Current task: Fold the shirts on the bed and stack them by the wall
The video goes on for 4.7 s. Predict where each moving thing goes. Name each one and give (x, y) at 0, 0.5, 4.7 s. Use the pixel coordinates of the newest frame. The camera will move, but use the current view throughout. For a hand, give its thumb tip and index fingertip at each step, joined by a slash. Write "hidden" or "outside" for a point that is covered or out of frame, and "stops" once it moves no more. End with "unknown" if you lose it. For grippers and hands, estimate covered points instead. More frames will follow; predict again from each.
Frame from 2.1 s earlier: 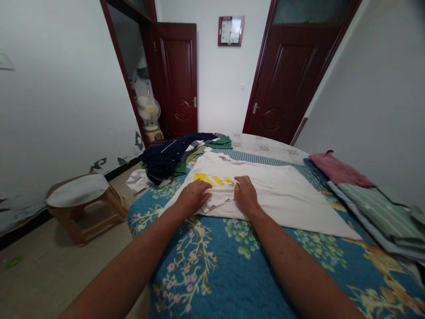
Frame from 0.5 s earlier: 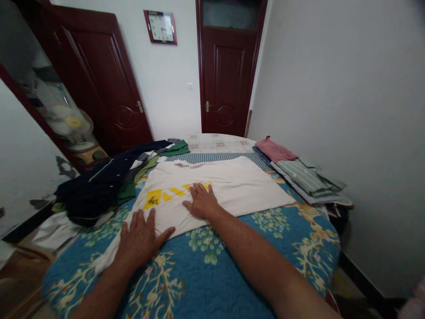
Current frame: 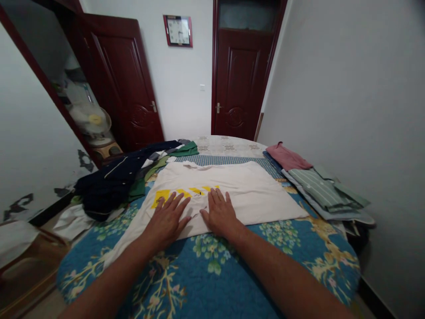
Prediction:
white T-shirt with yellow print: (216, 193) (216, 194) (220, 205)
left hand: (189, 217)/(190, 200) (202, 214)/(204, 199) (167, 211)/(167, 191)
right hand: (201, 210)/(208, 193) (247, 193)/(252, 183) (273, 188)/(272, 184)

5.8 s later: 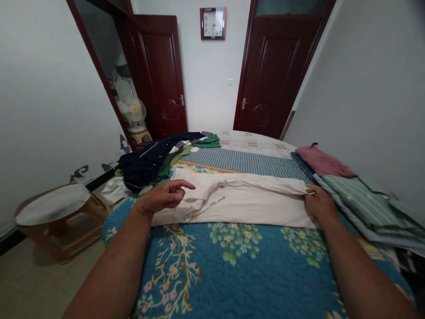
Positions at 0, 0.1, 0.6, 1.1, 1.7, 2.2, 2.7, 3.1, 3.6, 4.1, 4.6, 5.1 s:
white T-shirt with yellow print: (236, 198) (235, 198) (235, 195) (237, 196) (238, 197) (231, 199) (230, 199) (229, 199) (234, 200) (227, 197) (231, 198) (235, 198)
left hand: (184, 195)/(192, 187) (186, 193)/(193, 185) (206, 199)/(207, 199) (200, 194)/(199, 194) (191, 178)/(191, 176) (184, 171)/(181, 174) (180, 170)/(177, 173) (177, 170)/(173, 171) (177, 170)/(176, 172) (199, 188)/(200, 184) (196, 181)/(197, 182) (197, 180)/(199, 175)
right hand: (309, 196)/(306, 191) (308, 195)/(306, 191) (308, 190)/(303, 185) (315, 189)/(308, 184) (319, 189)/(311, 184) (297, 175)/(300, 180) (301, 174)/(304, 175) (304, 176)/(306, 178) (309, 183)/(309, 182) (240, 191)/(237, 185) (227, 193)/(225, 191) (230, 189)/(228, 190)

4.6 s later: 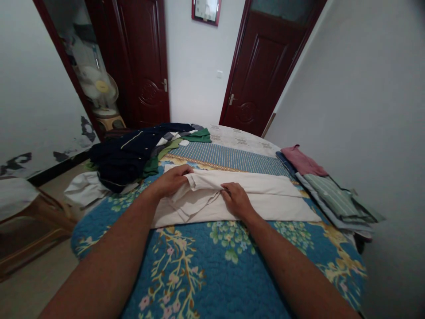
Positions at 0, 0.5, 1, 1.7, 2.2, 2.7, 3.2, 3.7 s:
left hand: (194, 179)/(194, 179) (195, 178)/(196, 172) (200, 185)/(204, 178) (188, 182)/(191, 181) (190, 174)/(191, 170) (190, 170)/(190, 164) (190, 165)/(193, 167) (193, 164)/(192, 166)
right hand: (223, 191)/(221, 188) (227, 187)/(224, 188) (213, 203)/(205, 196) (219, 194)/(216, 187) (218, 195)/(214, 195) (209, 208)/(200, 199) (207, 209)/(199, 195) (209, 205)/(204, 190)

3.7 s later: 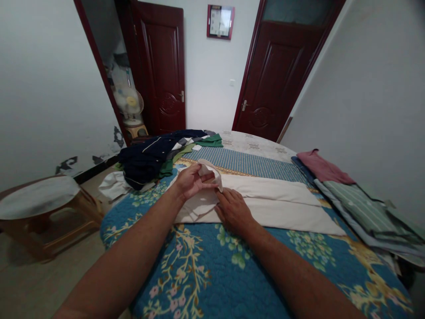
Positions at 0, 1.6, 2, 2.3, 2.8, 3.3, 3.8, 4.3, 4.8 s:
white T-shirt with yellow print: (244, 200) (243, 199) (243, 201) (241, 198) (239, 198) (235, 196) stops
left hand: (203, 166)/(202, 167) (186, 171)/(185, 162) unknown
right hand: (217, 206)/(214, 192) (222, 208)/(216, 208) (218, 213)/(213, 211) (217, 215)/(212, 211) (231, 197)/(235, 187) (229, 204)/(227, 192) (237, 210)/(239, 194) (303, 202)/(311, 197) (274, 188)/(278, 184)

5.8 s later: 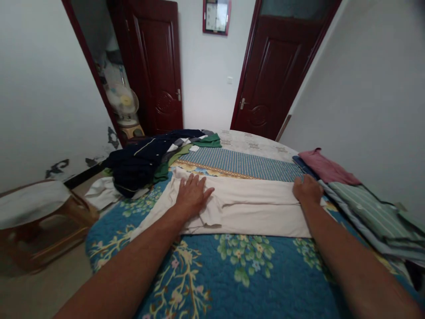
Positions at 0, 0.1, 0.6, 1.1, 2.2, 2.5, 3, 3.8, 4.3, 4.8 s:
left hand: (211, 190)/(205, 179) (204, 187)/(198, 176) (204, 190)/(187, 175) (203, 189)/(192, 176) (202, 188)/(187, 174) (230, 185)/(228, 172) (264, 192)/(256, 179) (194, 177)/(182, 169) (205, 181)/(201, 169) (213, 198)/(208, 183)
right hand: (298, 178)/(303, 177) (299, 179)/(301, 176) (237, 187)/(234, 177) (200, 186)/(203, 178) (290, 186)/(296, 182) (289, 185)/(296, 181) (289, 186)/(294, 183) (289, 186)/(294, 184) (282, 183)/(286, 174) (279, 188)/(284, 182)

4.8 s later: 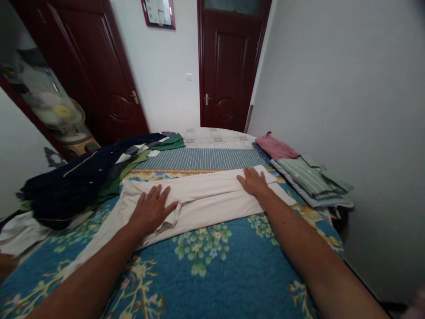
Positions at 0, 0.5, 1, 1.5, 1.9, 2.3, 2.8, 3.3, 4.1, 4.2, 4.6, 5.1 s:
white T-shirt with yellow print: (201, 198) (202, 197) (197, 197) (200, 197) (199, 199) (199, 198) (195, 199) (178, 204) (176, 205) (177, 204) (174, 205) (172, 205)
left hand: (174, 203)/(168, 189) (174, 202)/(172, 189) (190, 219)/(192, 200) (183, 197)/(184, 195) (181, 196)/(184, 195) (182, 197)/(184, 196) (181, 197)/(185, 197) (181, 198)/(185, 197) (181, 198)/(185, 197) (181, 198)/(185, 197) (189, 199)/(194, 187) (219, 207)/(221, 190)
right hand: (238, 176)/(244, 169) (260, 179)/(268, 173) (263, 181)/(270, 178) (274, 179)/(276, 180) (272, 177)/(275, 182) (270, 176)/(271, 179) (254, 174)/(255, 172) (216, 189)/(218, 188) (226, 180)/(222, 179) (228, 186)/(225, 178) (212, 198)/(213, 186) (232, 186)/(224, 182)

